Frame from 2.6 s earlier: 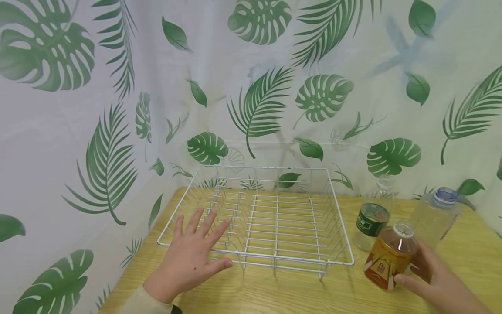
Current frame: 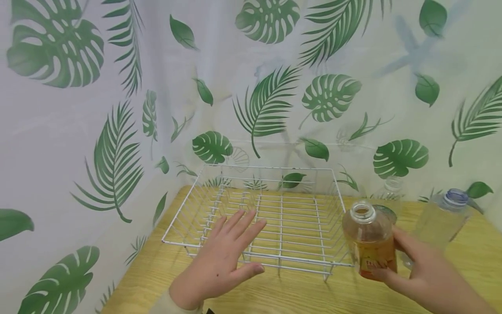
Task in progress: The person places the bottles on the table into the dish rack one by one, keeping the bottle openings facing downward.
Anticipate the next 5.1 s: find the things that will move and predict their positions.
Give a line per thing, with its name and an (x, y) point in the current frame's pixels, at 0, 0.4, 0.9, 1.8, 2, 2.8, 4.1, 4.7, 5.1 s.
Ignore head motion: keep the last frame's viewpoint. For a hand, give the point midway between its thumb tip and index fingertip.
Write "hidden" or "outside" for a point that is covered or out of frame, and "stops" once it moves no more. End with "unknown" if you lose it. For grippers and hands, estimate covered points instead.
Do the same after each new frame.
plastic bottle with red and gold label: (372, 245) (345, 246) (321, 268) (307, 285) (302, 288) (295, 294) (302, 278) (299, 267) (300, 269)
left hand: (271, 235) (277, 234) (278, 243) (291, 265) (296, 271) (300, 279) (301, 270) (296, 259) (301, 266)
right hand: (365, 242) (345, 240) (331, 259) (316, 271) (312, 276) (306, 279) (325, 263) (339, 248) (338, 248)

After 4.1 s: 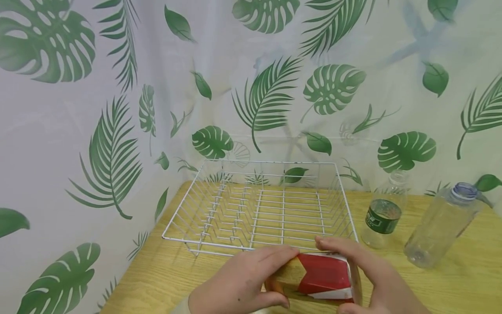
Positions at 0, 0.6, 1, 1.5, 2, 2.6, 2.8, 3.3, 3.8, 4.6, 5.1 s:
plastic bottle with red and gold label: (302, 277) (299, 266) (301, 267) (312, 280) (315, 283) (313, 281) (313, 277) (323, 262) (336, 251) (326, 219) (298, 163)
left hand: (301, 268) (296, 257) (301, 264) (312, 273) (315, 280) (309, 269) (302, 264) (260, 235) (205, 211) (192, 210) (190, 210)
right hand: (326, 261) (341, 246) (340, 246) (327, 254) (321, 263) (323, 261) (322, 258) (330, 247) (343, 236) (336, 205) (304, 150)

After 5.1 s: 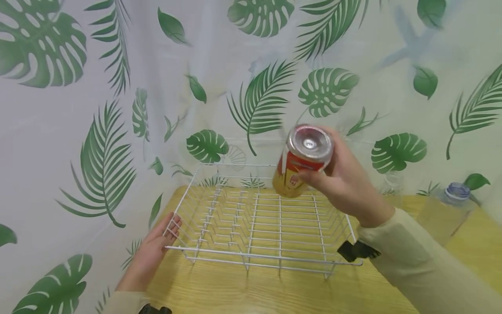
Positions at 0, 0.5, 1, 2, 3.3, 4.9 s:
plastic bottle with red and gold label: (298, 167) (268, 143) (236, 154) (233, 173) stops
right hand: (301, 153) (271, 126) (246, 138) (241, 157) (266, 139) (465, 203)

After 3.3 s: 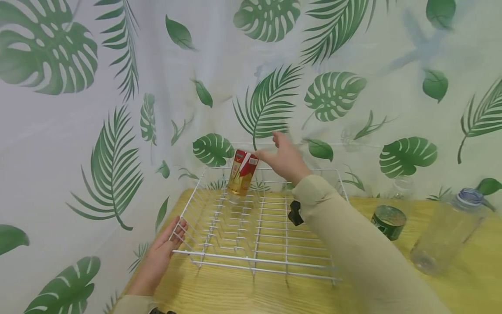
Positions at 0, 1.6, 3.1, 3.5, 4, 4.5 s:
clear Ganten bottle with blue neck: (447, 232) (447, 232) (450, 233) (455, 229) (471, 222) (441, 225)
right hand: (272, 142) (480, 209) (423, 227) (430, 224) (441, 218) (420, 222)

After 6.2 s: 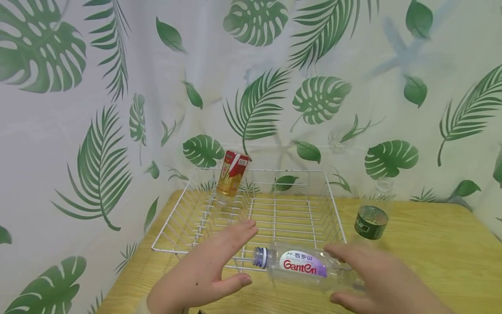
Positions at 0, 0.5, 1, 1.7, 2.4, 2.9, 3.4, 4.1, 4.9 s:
clear Ganten bottle with blue neck: (308, 269) (291, 284) (290, 301) (291, 302) (292, 290) (300, 286) (306, 287) (314, 298) (322, 293)
left hand: (263, 244) (284, 270) (298, 287) (295, 283) (295, 280) (297, 278) (304, 279) (309, 279) (299, 269)
right hand: (326, 262) (309, 275) (299, 289) (299, 287) (338, 258) (346, 246) (333, 256) (320, 276) (331, 271)

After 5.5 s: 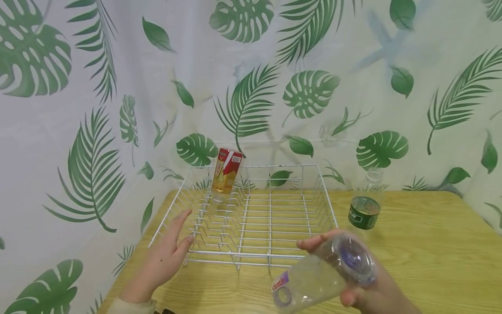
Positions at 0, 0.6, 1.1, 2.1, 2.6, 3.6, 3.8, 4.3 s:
clear Ganten bottle with blue neck: (322, 275) (329, 267) (333, 244) (286, 174) (241, 169) (213, 194) stops
left hand: (207, 216) (175, 218) stops
right hand: (330, 254) (338, 242) (347, 220) (292, 153) (243, 148) (215, 168) (214, 170) (218, 173)

